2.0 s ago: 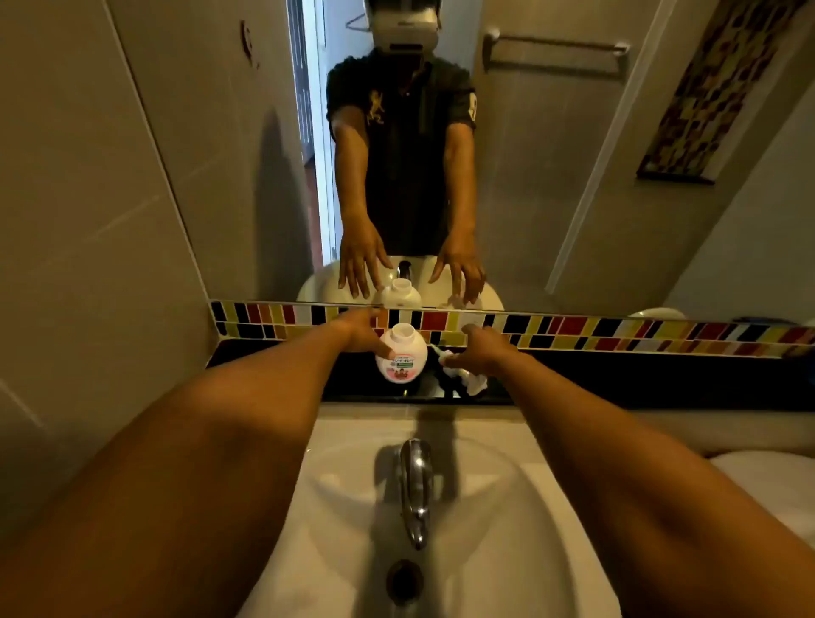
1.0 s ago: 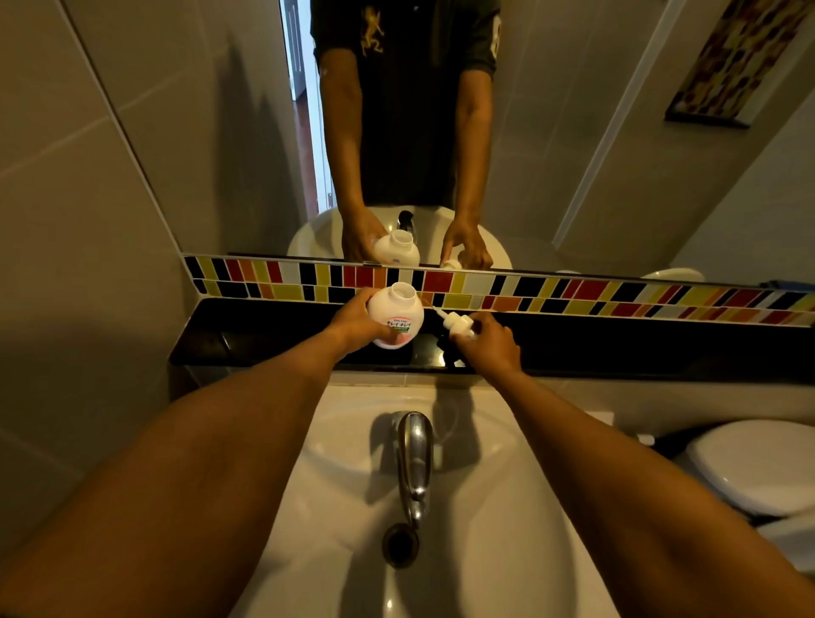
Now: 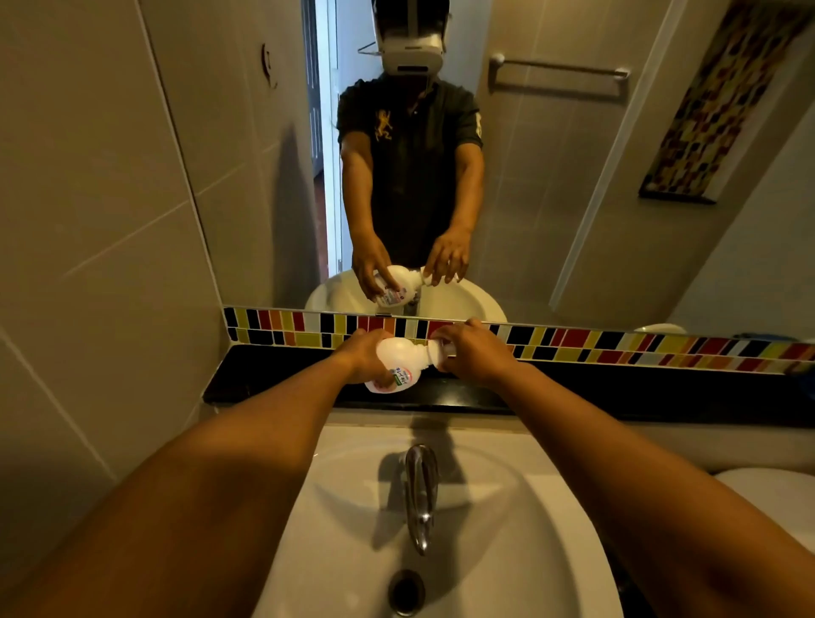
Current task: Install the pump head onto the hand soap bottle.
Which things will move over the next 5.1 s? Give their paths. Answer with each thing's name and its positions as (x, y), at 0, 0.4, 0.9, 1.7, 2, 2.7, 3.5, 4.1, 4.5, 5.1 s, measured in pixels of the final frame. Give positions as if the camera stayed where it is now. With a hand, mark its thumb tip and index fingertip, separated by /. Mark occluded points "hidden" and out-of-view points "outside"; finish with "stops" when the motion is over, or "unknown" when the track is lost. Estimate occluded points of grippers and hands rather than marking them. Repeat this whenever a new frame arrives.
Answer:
white hand soap bottle with pink label: (396, 364) (395, 364) (398, 364) (412, 355) (410, 351) (414, 346) (415, 345) (412, 342) (413, 342) (418, 339)
white soap pump head: (441, 353) (436, 348) (439, 343) (454, 327) (454, 320) (459, 316) (462, 312) stops
left hand: (392, 386)/(390, 341) (394, 385)/(391, 342) (396, 385)/(396, 342) (413, 373)/(409, 335) (412, 369)/(408, 332) (416, 364)/(414, 326) (416, 361)/(414, 324) (414, 358)/(412, 321) (414, 356)/(413, 321) (420, 358)/(418, 318)
right hand: (439, 365)/(433, 334) (427, 363)/(424, 331) (424, 334)/(440, 333) (439, 331)/(439, 339) (434, 331)/(437, 334) (436, 314)/(435, 331) (436, 311)/(435, 328) (438, 321)/(437, 325) stops

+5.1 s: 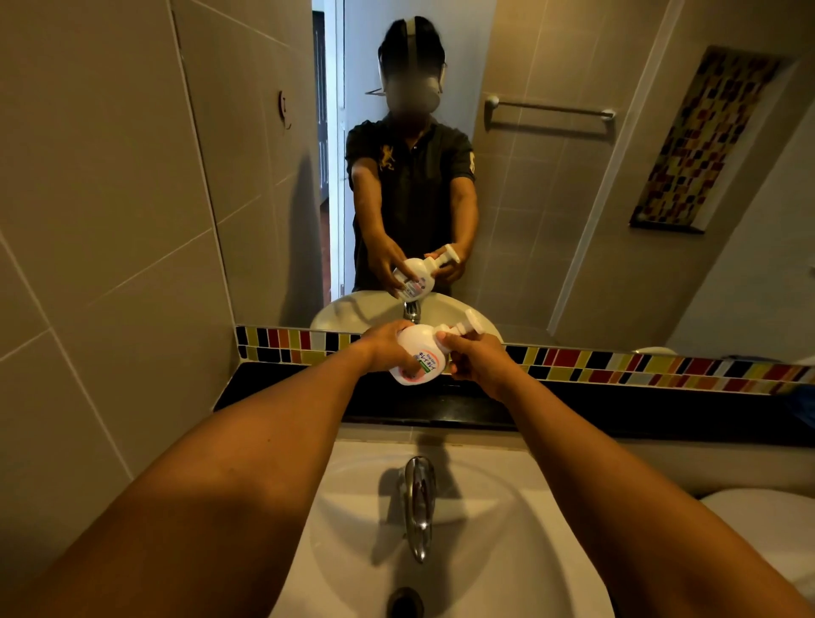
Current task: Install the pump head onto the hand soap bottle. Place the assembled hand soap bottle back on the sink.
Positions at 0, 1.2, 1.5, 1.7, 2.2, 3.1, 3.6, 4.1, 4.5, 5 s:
white hand soap bottle with pink label: (418, 354) (442, 359) (430, 356) (426, 358) (419, 376) stops
white soap pump head: (461, 327) (484, 325) (460, 312) (450, 313) (430, 339) stops
left hand: (420, 372)/(418, 336) (449, 372)/(437, 336) (436, 364)/(427, 343) (428, 368)/(421, 347) (412, 388)/(411, 362) (411, 393)/(408, 367) stops
right hand: (438, 335)/(438, 341) (456, 323)/(462, 327) (445, 345)/(444, 348) (436, 365)/(436, 355) (428, 388)/(427, 365) (426, 349)/(433, 325) (414, 337)/(440, 335) (416, 342)/(427, 328) (420, 345)/(426, 323) (423, 346)/(427, 329)

